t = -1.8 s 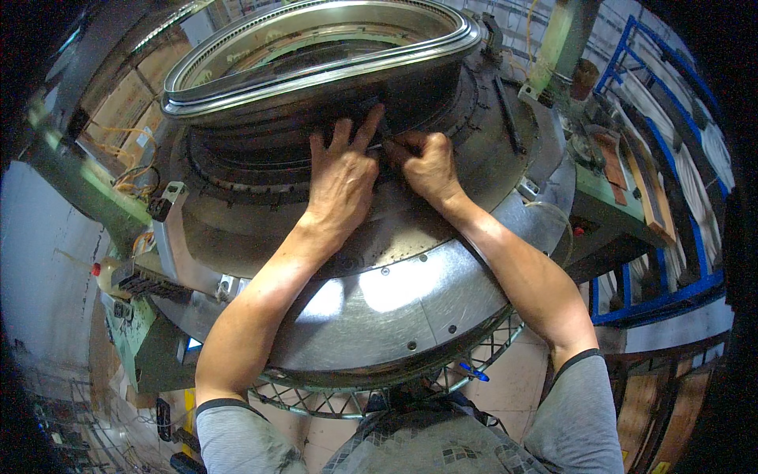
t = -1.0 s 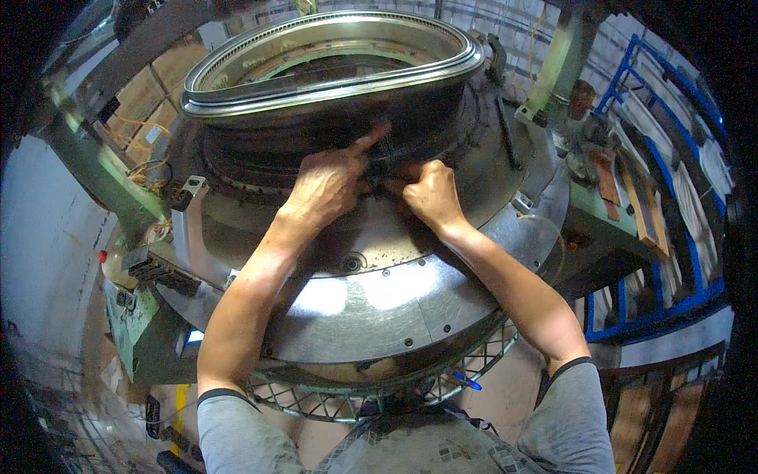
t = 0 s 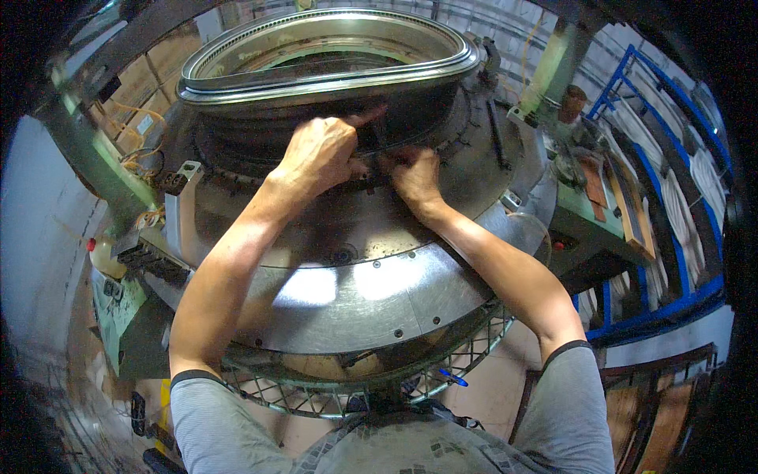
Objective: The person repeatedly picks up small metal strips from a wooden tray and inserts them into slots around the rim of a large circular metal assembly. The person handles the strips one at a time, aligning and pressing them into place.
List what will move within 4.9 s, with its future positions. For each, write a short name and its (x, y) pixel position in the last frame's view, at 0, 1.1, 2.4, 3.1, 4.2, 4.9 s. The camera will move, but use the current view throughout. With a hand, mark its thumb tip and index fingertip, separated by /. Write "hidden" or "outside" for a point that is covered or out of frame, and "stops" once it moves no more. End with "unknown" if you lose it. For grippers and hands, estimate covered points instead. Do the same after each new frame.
left hand: (352, 166)/(353, 136) (342, 184)/(335, 178) (337, 183)/(339, 173) (353, 159)/(369, 127) (640, 250)/(645, 227) (637, 249)/(638, 224)
right hand: (381, 159)/(386, 159) (375, 107)/(366, 107) (376, 141)/(387, 139) (420, 146)/(414, 152) (640, 229)/(640, 230) (634, 231)/(634, 230)

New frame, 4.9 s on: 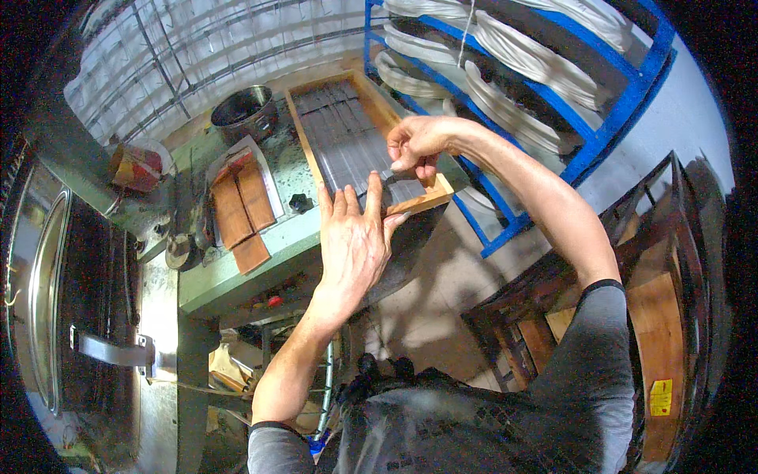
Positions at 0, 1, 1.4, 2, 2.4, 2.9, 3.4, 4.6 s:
bunch of thin metal strips: (388, 181) (362, 347) (346, 429) outside outside outside stops
left hand: (396, 213)/(368, 175) (379, 356)/(359, 335) (358, 433)/(342, 420) outside outside outside outside outside
right hand: (395, 169)/(399, 164) (376, 326)/(365, 296) (328, 423)/(314, 408) outside outside outside outside outside

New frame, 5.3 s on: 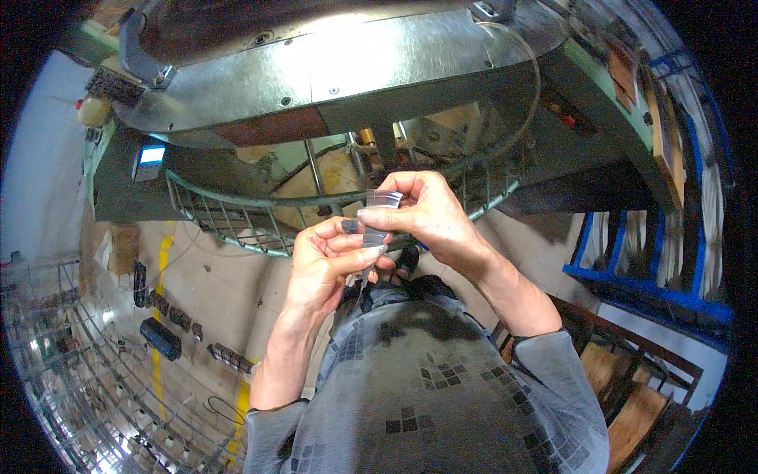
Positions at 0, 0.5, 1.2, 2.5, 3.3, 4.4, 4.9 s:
bunch of thin metal strips: (375, 235) (369, 198) (364, 199) (364, 215) (367, 216) (369, 213) (362, 185)
left hand: (373, 252)/(367, 223) (373, 209)/(362, 190) (362, 217)/(364, 191) (355, 230)/(356, 210) (356, 231)/(352, 209) (356, 228)/(353, 208) (365, 184)/(357, 166)
right hand: (367, 212)/(372, 216) (358, 174)/(357, 180) (367, 146)/(370, 169) (356, 194)/(366, 183) (361, 193)/(370, 180) (359, 197)/(360, 163) (357, 162)/(357, 159)

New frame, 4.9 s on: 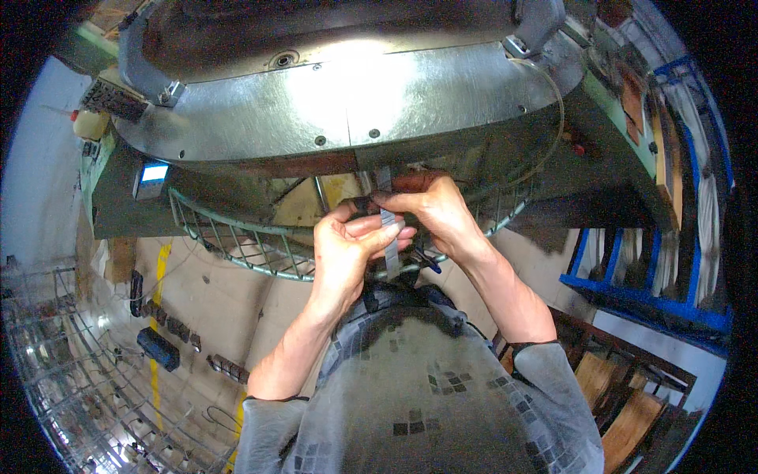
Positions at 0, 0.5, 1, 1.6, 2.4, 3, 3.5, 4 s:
bunch of thin metal strips: (388, 223) (400, 231) (420, 251) (421, 270) (391, 155) outside outside hidden
left hand: (395, 225)/(384, 203) (405, 246)/(393, 216) (425, 270)/(419, 235) (425, 281)/(417, 248) (407, 179)/(391, 134) outside outside outside
right hand: (383, 199)/(381, 194) (397, 197)/(392, 198) (417, 229)/(409, 216) (422, 245)/(410, 228) (405, 194)/(396, 163) outside outside outside

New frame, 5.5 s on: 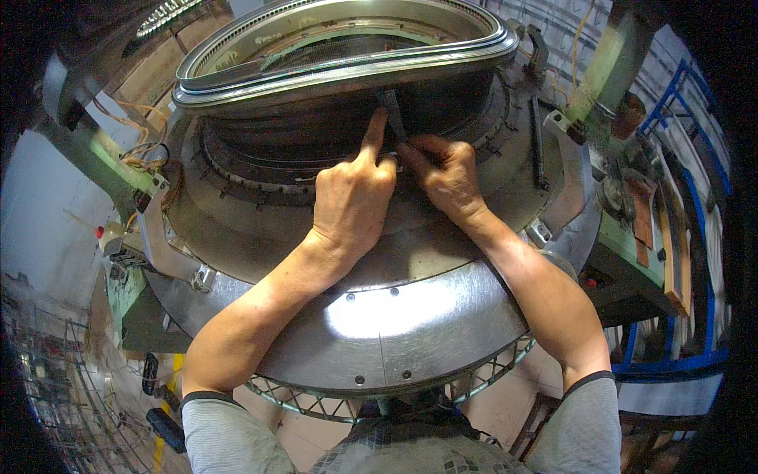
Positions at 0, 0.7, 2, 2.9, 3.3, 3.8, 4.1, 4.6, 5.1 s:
bunch of thin metal strips: hidden (307, 180) (308, 180) (307, 179) (307, 178) (307, 177) (318, 180) (338, 185) (358, 191)
thin metal strip: (398, 128) (397, 126) (399, 125) (400, 125) (399, 125) (401, 125) (399, 128) (395, 133) (395, 156)
right hand: (401, 151)/(401, 146) (401, 150)/(401, 148) (402, 150)/(404, 147) (401, 147)/(405, 145) (402, 148)/(405, 145) (401, 146)/(406, 142) (399, 151)/(405, 145) (392, 156)/(398, 167) (411, 197)/(411, 192)

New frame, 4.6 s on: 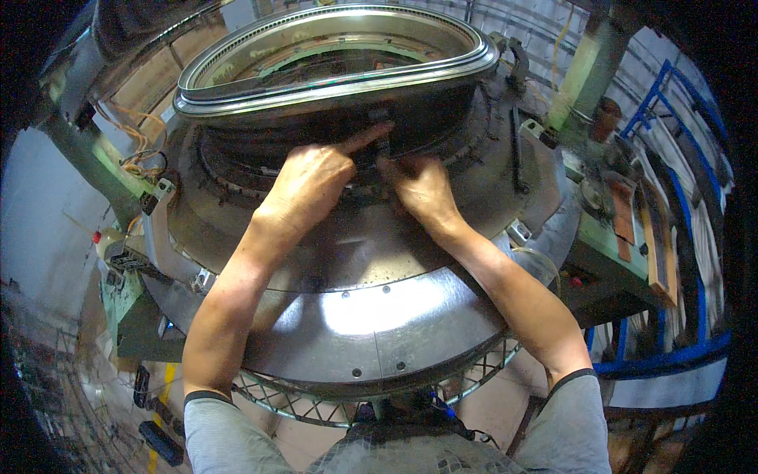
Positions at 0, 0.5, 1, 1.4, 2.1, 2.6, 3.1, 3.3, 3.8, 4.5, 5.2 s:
bunch of thin metal strips: (331, 193) (350, 198) (351, 194) (347, 181) (341, 154) (341, 153) (363, 155) (380, 153) (373, 157) hidden hidden
thin metal strip: (384, 145) (384, 166) (388, 165) (377, 132) hidden hidden hidden hidden hidden hidden hidden
left hand: (330, 171)/(376, 130) (333, 185)/(383, 156) (332, 179)/(388, 151) (326, 144)/(333, 147) (352, 167)/(351, 153) (352, 162)/(348, 155) (357, 151)/(357, 146) (379, 156)/(379, 149) (379, 157)/(375, 149) (362, 172)/(375, 166) (361, 178)/(373, 171)
right hand: (381, 166)/(387, 176) (399, 204)/(399, 200) (408, 201)/(408, 200) (371, 140)/(385, 135) (377, 117)/(367, 116) (385, 122)/(372, 116) (380, 170)/(377, 162) (391, 173)/(385, 168) (407, 171)/(396, 170) (406, 165)/(402, 162) (405, 164)/(403, 161)

